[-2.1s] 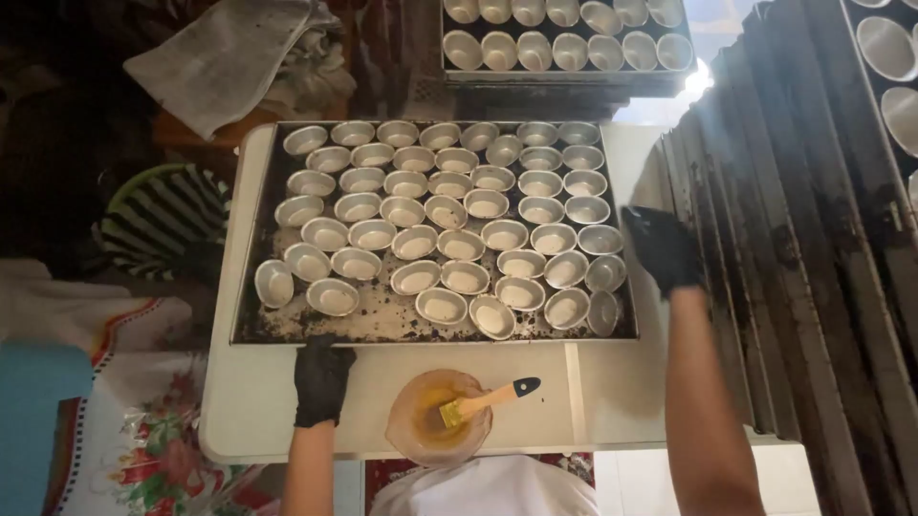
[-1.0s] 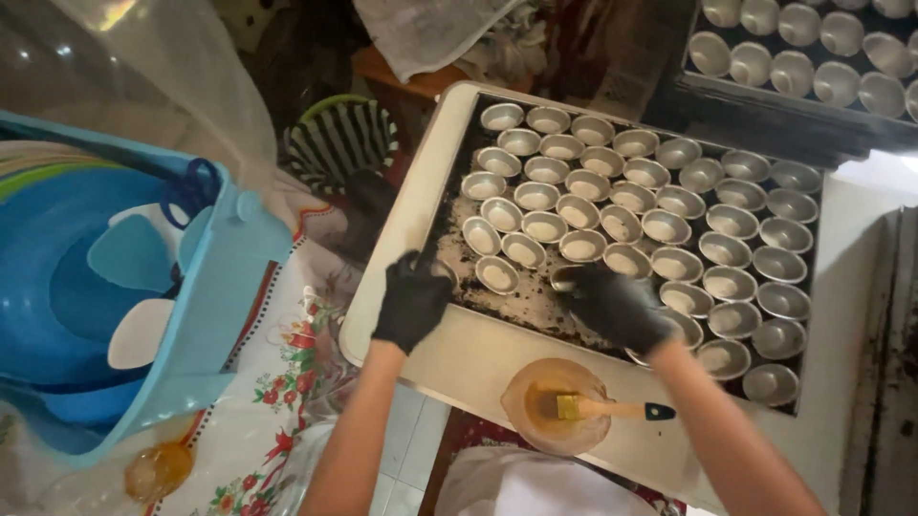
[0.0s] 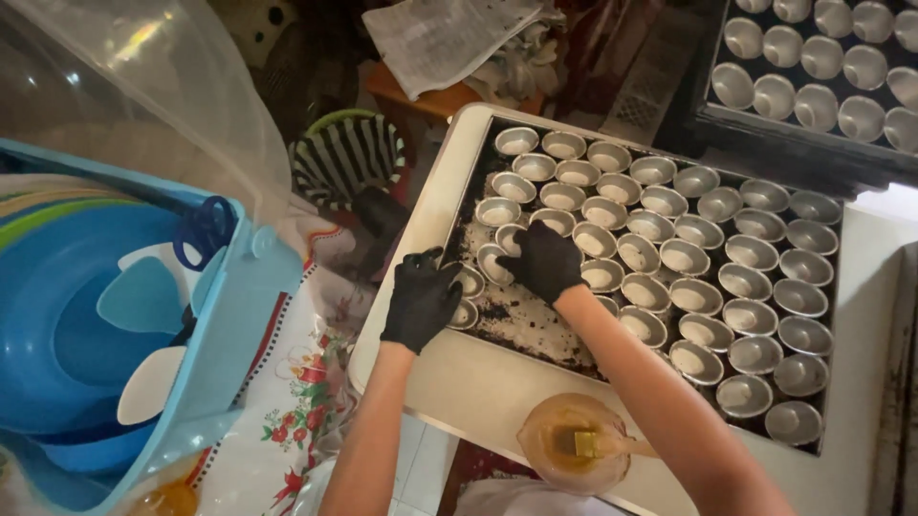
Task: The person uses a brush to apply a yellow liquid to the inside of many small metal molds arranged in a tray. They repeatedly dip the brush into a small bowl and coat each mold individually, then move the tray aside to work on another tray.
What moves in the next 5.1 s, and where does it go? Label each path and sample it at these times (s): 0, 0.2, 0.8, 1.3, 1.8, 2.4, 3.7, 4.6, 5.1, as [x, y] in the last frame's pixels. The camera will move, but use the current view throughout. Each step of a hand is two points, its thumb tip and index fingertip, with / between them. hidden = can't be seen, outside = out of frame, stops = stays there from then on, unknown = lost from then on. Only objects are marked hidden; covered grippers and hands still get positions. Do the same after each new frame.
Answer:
oval metal mold: [495, 264] [492, 264] [482, 254] [474, 249] stops
oval metal mold: [498, 212] [498, 212] [498, 212] [487, 227] stops
oval metal mold: [514, 186] [514, 186] [514, 186] [514, 186] [514, 186] [489, 197] [493, 188] stops
oval metal mold: [534, 166] [534, 166] [511, 181] [512, 180] [511, 177] [534, 164] [503, 164] stops
oval metal mold: [592, 308] [592, 308] [592, 308] [592, 308] [592, 308] [530, 316] [531, 309] stops
left hand: [457, 285]/[459, 267] [452, 282]/[457, 265] [459, 264]/[465, 242] [472, 247]/[473, 237] [468, 244]/[467, 228] [478, 211]/[481, 195] [495, 211]/[497, 200] [501, 232]/[504, 218] [513, 250]/[516, 230]
right hand: [499, 262]/[516, 244] [489, 258]/[498, 244] [508, 213]/[508, 214] [545, 211]/[550, 213] [517, 200]/[530, 197] [544, 315]/[551, 294] [513, 144]/[505, 142] [550, 155]/[559, 143] [536, 215]/[545, 202]

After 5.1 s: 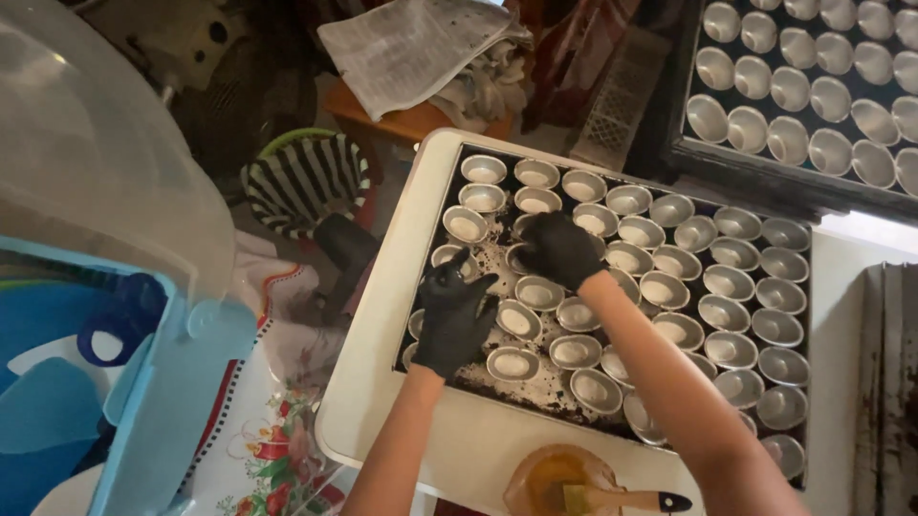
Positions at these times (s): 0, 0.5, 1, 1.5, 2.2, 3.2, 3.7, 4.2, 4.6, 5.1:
oval metal mold: [518, 320] [517, 321] [496, 333] hidden hidden [517, 342] [517, 342] hidden hidden hidden
oval metal mold: [595, 390] [595, 390] [595, 390] [595, 390] [577, 393] [536, 394] stops
oval metal mold: [644, 417] [644, 417] [644, 417] [644, 417] [644, 417] [644, 417] [644, 417] [644, 417] [642, 413] [593, 402]
left hand: [492, 301]/[494, 280] [512, 363]/[515, 327] [491, 374]/[500, 345] [530, 376]/[538, 341] [561, 349]/[565, 336] [587, 279]/[591, 255] [587, 266]/[589, 239] [582, 222]/[579, 203] [634, 271]/[630, 267] [617, 304]/[651, 298]
right hand: [512, 255]/[521, 240] [537, 304]/[539, 287] [517, 315]/[496, 299] [606, 359]/[612, 336] [568, 387]/[578, 370] [612, 309]/[620, 303] [721, 312]/[719, 309] [793, 367]/[792, 357] [643, 434]/[659, 391] [586, 397]/[605, 383]

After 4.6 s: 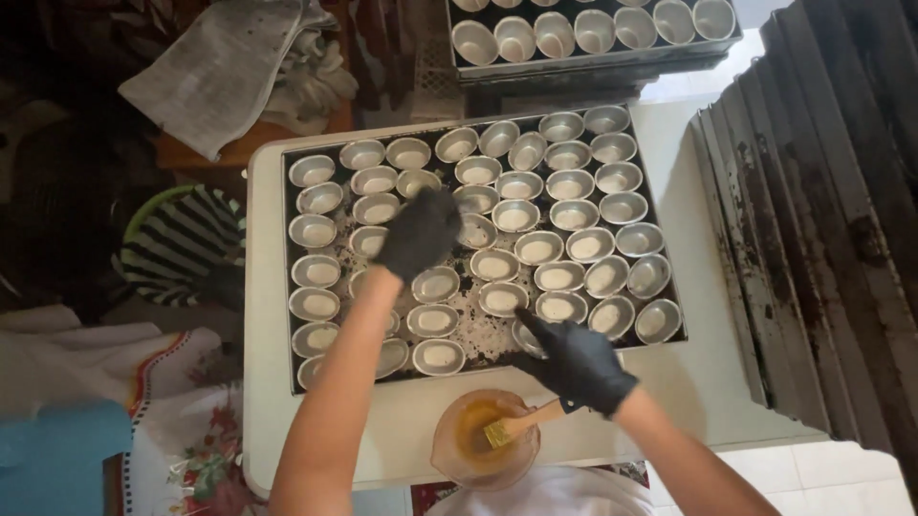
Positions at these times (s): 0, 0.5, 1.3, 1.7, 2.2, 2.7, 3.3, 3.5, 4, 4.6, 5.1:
oval metal mold: [529, 337] [490, 345] [508, 348] stops
left hand: [462, 215]/[461, 212] [464, 250]/[491, 233] [454, 198]/[455, 179] [476, 265]/[466, 213] [521, 200]/[518, 174] [529, 168]/[515, 170] [538, 167]/[532, 158] [543, 154]/[535, 156] [522, 225]/[523, 218] [479, 242]/[474, 243] [477, 340]/[480, 327]
right hand: [511, 360]/[519, 315] [464, 346]/[484, 325] [584, 372]/[582, 356] [558, 428]/[556, 408] [572, 418]/[567, 401] [586, 332]/[582, 309] [563, 312]/[550, 292] [579, 316]/[566, 296] [630, 363]/[622, 347] [579, 360]/[567, 351] [538, 364]/[525, 357]

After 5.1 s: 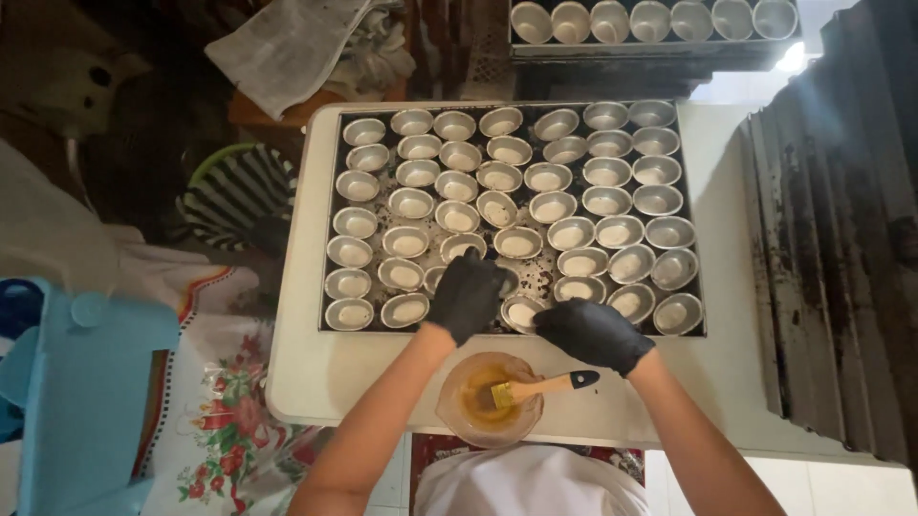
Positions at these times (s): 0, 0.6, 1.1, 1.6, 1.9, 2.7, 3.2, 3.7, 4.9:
wooden pastry brush: [539, 387] [539, 387] [539, 387] [539, 387] [539, 387] [523, 376] [529, 378] [511, 373] [524, 377]
oval metal mold: [524, 314] [509, 311] stops
left hand: [496, 298]/[501, 287] [510, 281]/[526, 275] [542, 234]/[550, 221] [563, 206]/[561, 203] [568, 217]/[572, 214] [324, 331]/[314, 316] [426, 386]/[429, 368] [446, 386]/[453, 378] [353, 360]/[361, 345]
right hand: [552, 330]/[541, 323] [545, 327]/[538, 316] [573, 324]/[584, 312] [573, 322]/[580, 314] [590, 295]/[594, 291] [549, 364]/[545, 352] [566, 372]/[561, 362] [523, 361]/[522, 363] [571, 406]/[545, 388]

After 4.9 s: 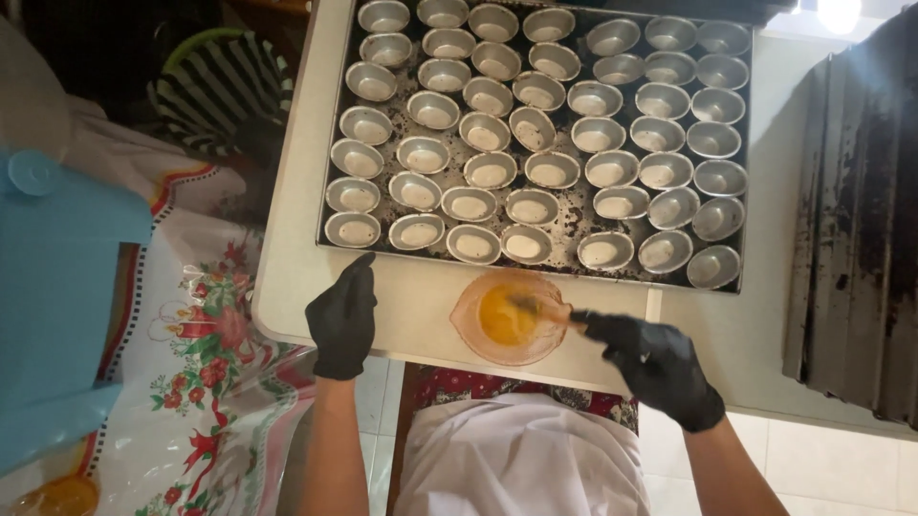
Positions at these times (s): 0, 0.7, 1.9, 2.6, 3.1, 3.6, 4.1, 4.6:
wooden pastry brush: [556, 312] [562, 308] [309, 217] [323, 136] [309, 157] [316, 126] [322, 108] [326, 56]
left hand: [364, 275]/[373, 259] [368, 268]/[375, 254] [364, 275]/[353, 237] [362, 258]/[352, 219] [371, 245]/[354, 198] [370, 233]/[354, 191] [376, 221]/[366, 167] [376, 192]/[368, 144]
right hand: [609, 346]/[585, 325] [607, 319]/[602, 312] [306, 196]/[296, 183] [312, 102]/[311, 93] [279, 140]/[281, 142] [299, 88]/[298, 87] [298, 90]/[305, 89] [306, 19]/[316, 24]

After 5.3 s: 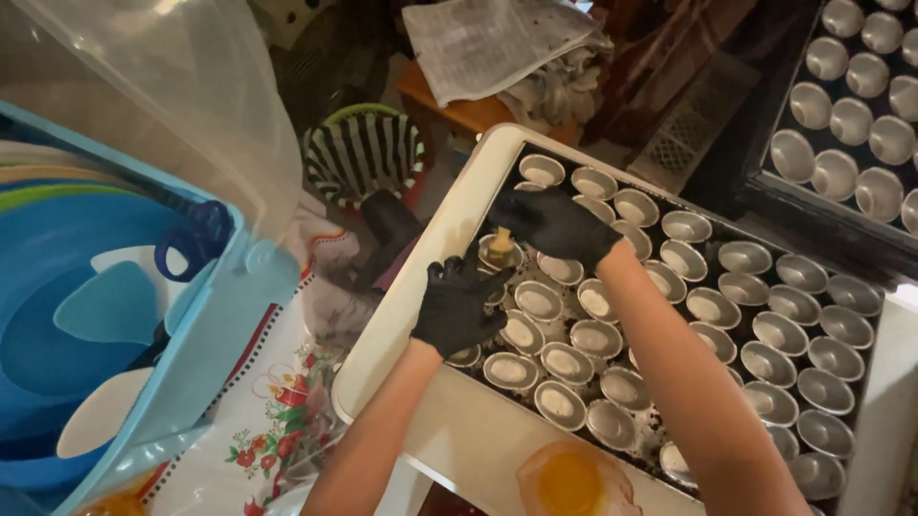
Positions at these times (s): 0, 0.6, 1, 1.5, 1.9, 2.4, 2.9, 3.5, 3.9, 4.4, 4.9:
wooden pastry brush: [502, 239] [504, 238] [545, 178] [527, 203] [533, 180] [584, 148] [554, 160] [561, 158] [562, 138] [577, 131] [619, 162]
left hand: [503, 318]/[514, 269] [512, 308]/[518, 270] [522, 277]/[528, 237] [523, 267]/[531, 230] [481, 268]/[489, 221] [513, 259]/[515, 211] [555, 237]/[558, 202] [557, 219]/[548, 202] [571, 211]/[562, 173] [569, 200]/[564, 171] [609, 229]/[610, 200]
right hand: [504, 221]/[500, 213] [503, 220]/[500, 207] [544, 167]/[549, 144] [515, 180]/[521, 181] [540, 163]/[540, 158] [600, 112]/[606, 118] [560, 135]/[563, 136] [555, 135]/[552, 120] [564, 109]/[560, 102] [582, 104]/[576, 90] [626, 125]/[628, 131]

